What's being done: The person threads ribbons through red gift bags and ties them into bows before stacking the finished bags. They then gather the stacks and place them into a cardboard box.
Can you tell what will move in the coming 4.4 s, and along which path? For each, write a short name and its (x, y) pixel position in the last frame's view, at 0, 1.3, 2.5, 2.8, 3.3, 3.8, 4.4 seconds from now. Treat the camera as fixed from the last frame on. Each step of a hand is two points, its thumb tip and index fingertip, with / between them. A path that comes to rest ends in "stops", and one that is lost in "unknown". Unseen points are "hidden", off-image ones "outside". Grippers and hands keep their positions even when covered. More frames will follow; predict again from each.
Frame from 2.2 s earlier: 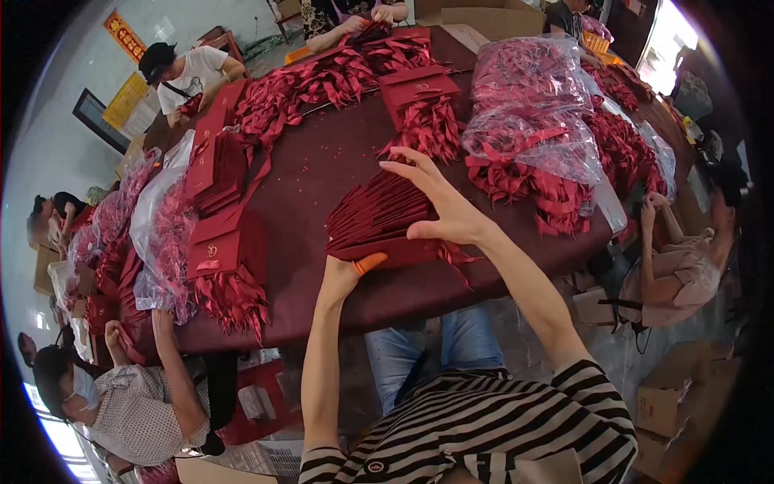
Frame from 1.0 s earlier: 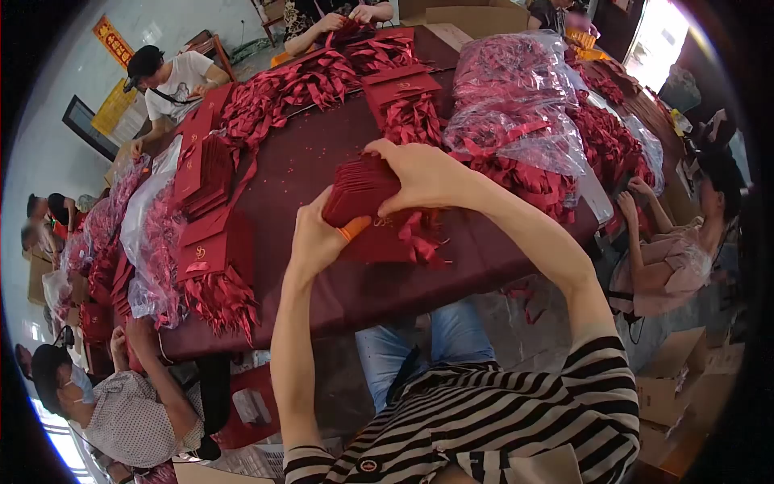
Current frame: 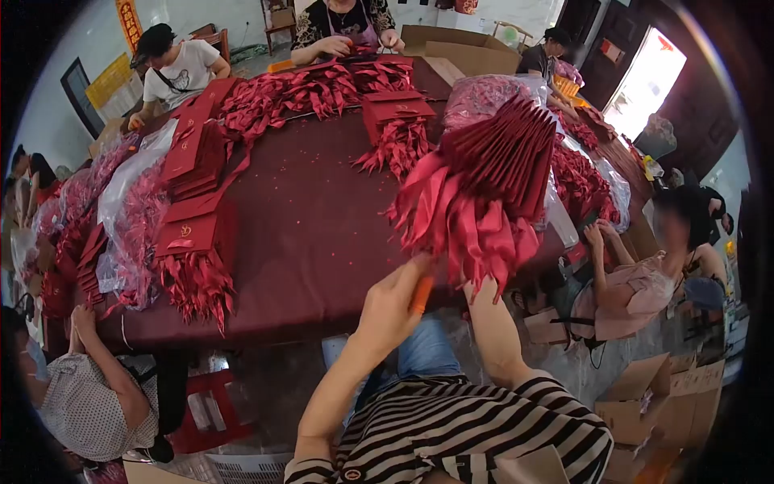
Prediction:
stack of red gift bags with ribbon bows: (490, 163) (469, 172) (413, 185) (383, 209) (363, 223) (393, 177) (307, 199)
left hand: (427, 286)/(422, 258) (424, 266)/(436, 248) (410, 255)/(315, 155) (372, 259)/(354, 207) (354, 248)/(346, 230) (359, 249)/(326, 205) (311, 237)/(289, 213)
right hand: (517, 274)/(496, 259) (497, 185)/(473, 170) (446, 191)/(453, 157) (405, 232)/(415, 183) (385, 257)/(381, 203) (402, 256)/(395, 229) (335, 232)/(340, 191)

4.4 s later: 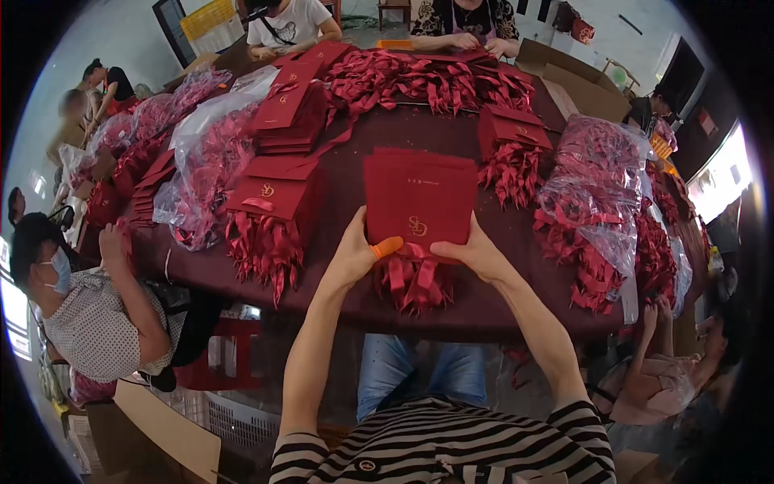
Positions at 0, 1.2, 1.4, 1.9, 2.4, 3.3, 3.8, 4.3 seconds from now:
stack of red gift bags with ribbon bows: (418, 206) (446, 189) (425, 165) (358, 123) (347, 126) stops
left hand: (406, 242)/(387, 207) (381, 116)/(378, 100) (375, 174)/(375, 156) (386, 205)/(387, 182) (387, 203)/(390, 182) (389, 204)/(395, 189) (403, 214)/(405, 208) (440, 359)/(439, 360)
right hand: (433, 245)/(445, 200) (458, 209)/(463, 192) (442, 175)/(438, 171) (365, 129)/(362, 130) (348, 132)/(375, 131) (361, 113)/(358, 110) (452, 235)/(445, 234) (450, 242)/(444, 238)

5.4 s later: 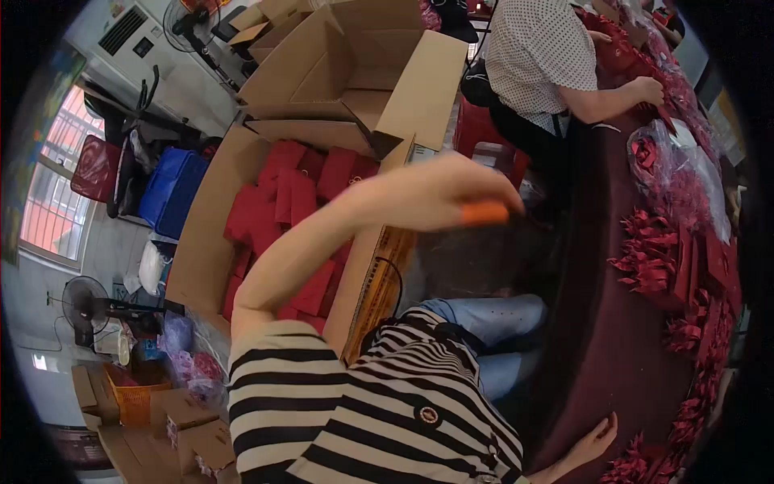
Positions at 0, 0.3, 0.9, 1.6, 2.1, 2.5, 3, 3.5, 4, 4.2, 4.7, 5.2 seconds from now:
stack of flat red gift bags without ribbons: (296, 197) (296, 197) (297, 205) (276, 190) (271, 200) (274, 199) (286, 206) (277, 214) (281, 206) (278, 208) (283, 210) (286, 214)
left hand: (488, 213)/(504, 203) (274, 165)/(264, 158) (295, 231)/(277, 217) (299, 230)/(284, 206) (264, 216)/(255, 207) (297, 227)/(269, 207) (322, 253)/(295, 221) (272, 233)/(276, 224) (315, 238)/(293, 212) (304, 233)/(291, 216) (268, 224)/(260, 211) (262, 221)/(252, 202)
right hand: (594, 405)/(595, 395) (593, 413)/(594, 403) (544, 280)/(538, 267) (321, 214)/(292, 174) (320, 218)/(299, 187) (325, 219)/(308, 189) (331, 222)/(314, 188) (333, 223)/(310, 201) (335, 222)/(306, 195) (334, 221)/(304, 191) (334, 221)/(310, 196) (338, 222)/(317, 200)

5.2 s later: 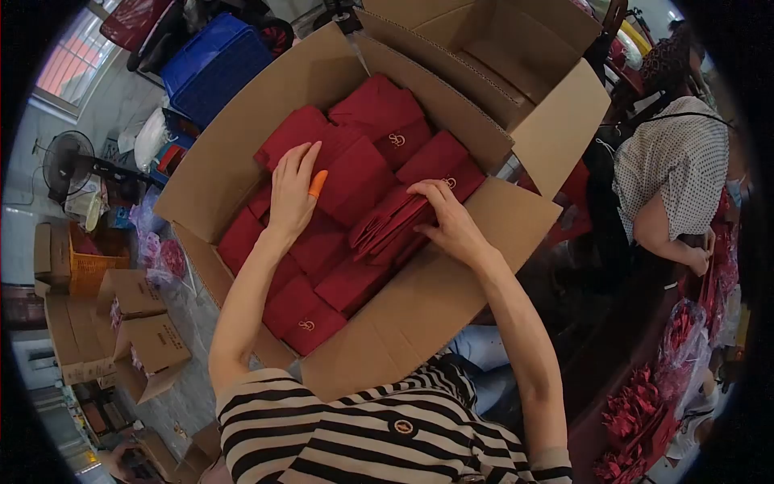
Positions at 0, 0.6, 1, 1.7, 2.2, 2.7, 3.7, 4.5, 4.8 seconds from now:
stack of flat red gift bags without ribbons: (389, 226) (389, 220) (394, 213) (388, 223) (422, 188) (435, 156) (388, 188) (381, 219) (375, 217)
left hand: (320, 173)/(320, 145) (358, 207)/(355, 170) (346, 202)/(358, 196) (345, 205)/(354, 176) (350, 206)/(330, 170) (340, 181)/(335, 169) (365, 205)/(363, 182) (358, 208)/(367, 192) (294, 143)/(283, 136)
right hand: (419, 229)/(411, 194) (423, 227)/(413, 170) (421, 219)/(429, 185) (420, 236)/(418, 209) (443, 198)/(453, 175) (456, 189)/(466, 167) (389, 234)/(390, 213) (400, 227)/(394, 203) (403, 225)/(403, 205)

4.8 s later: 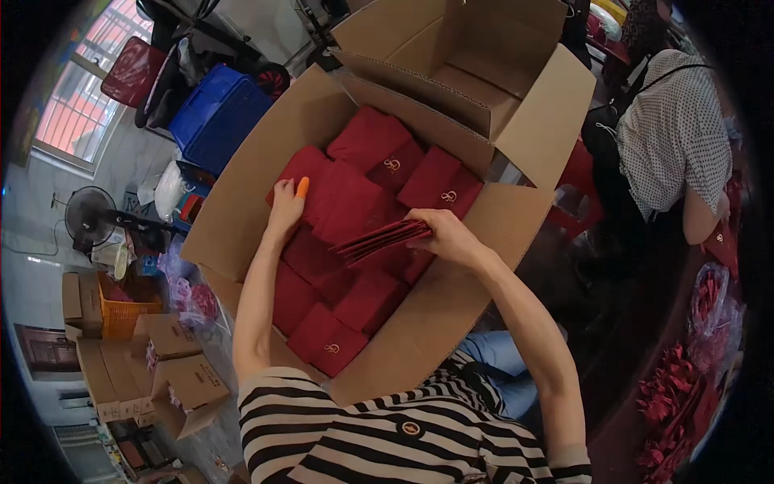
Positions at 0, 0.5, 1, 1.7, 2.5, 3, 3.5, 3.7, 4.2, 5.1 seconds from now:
stack of flat red gift bags without ribbons: (382, 242) (388, 241) (392, 254) (390, 254) (380, 251) stops
left hand: (302, 183)/(291, 177) (323, 202)/(312, 185) (362, 236)/(343, 189) (318, 201)/(316, 178) (348, 227)/(332, 188) (320, 208)/(322, 177) (337, 221)/(333, 189) (359, 253)/(347, 201) (330, 225)/(342, 203) (330, 226)/(350, 208)
right hand: (409, 246)/(407, 227) (413, 242)/(409, 220) (421, 249)/(409, 231) (430, 257)/(413, 243) (418, 243)/(379, 210) (428, 248)/(391, 217) (424, 246)/(390, 207) stops

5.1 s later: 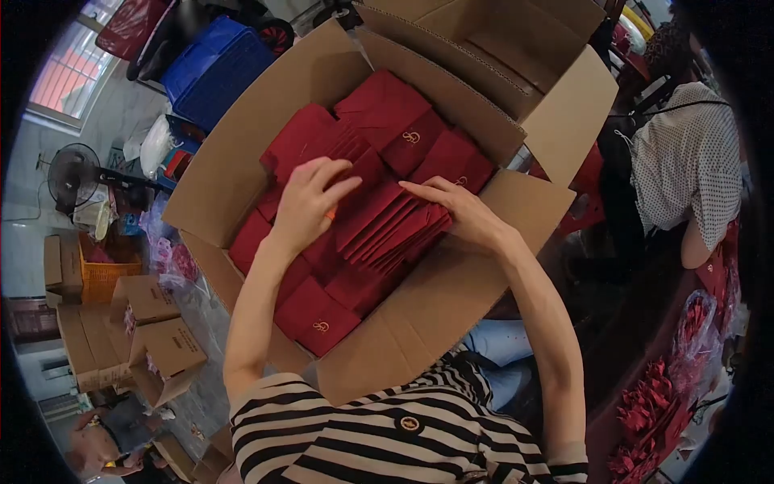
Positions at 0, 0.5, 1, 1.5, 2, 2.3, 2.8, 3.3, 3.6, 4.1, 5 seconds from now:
stack of flat red gift bags without ribbons: (391, 230) (390, 221) (387, 210) (438, 222) (632, 437) outside outside outside outside outside outside
left hand: (334, 195)/(360, 177) (372, 239)/(362, 178) (350, 201)/(344, 180) (387, 200)/(388, 160) (642, 406)/(653, 388) (608, 470)/(620, 467) outside (574, 483)/(587, 477) (574, 477)/(593, 466) outside/(588, 471) outside
right hand: (435, 225)/(402, 183) (436, 219)/(400, 189) (429, 218)/(416, 194) (479, 243)/(490, 200) (622, 464)/(658, 447) outside outside outside outside outside outside

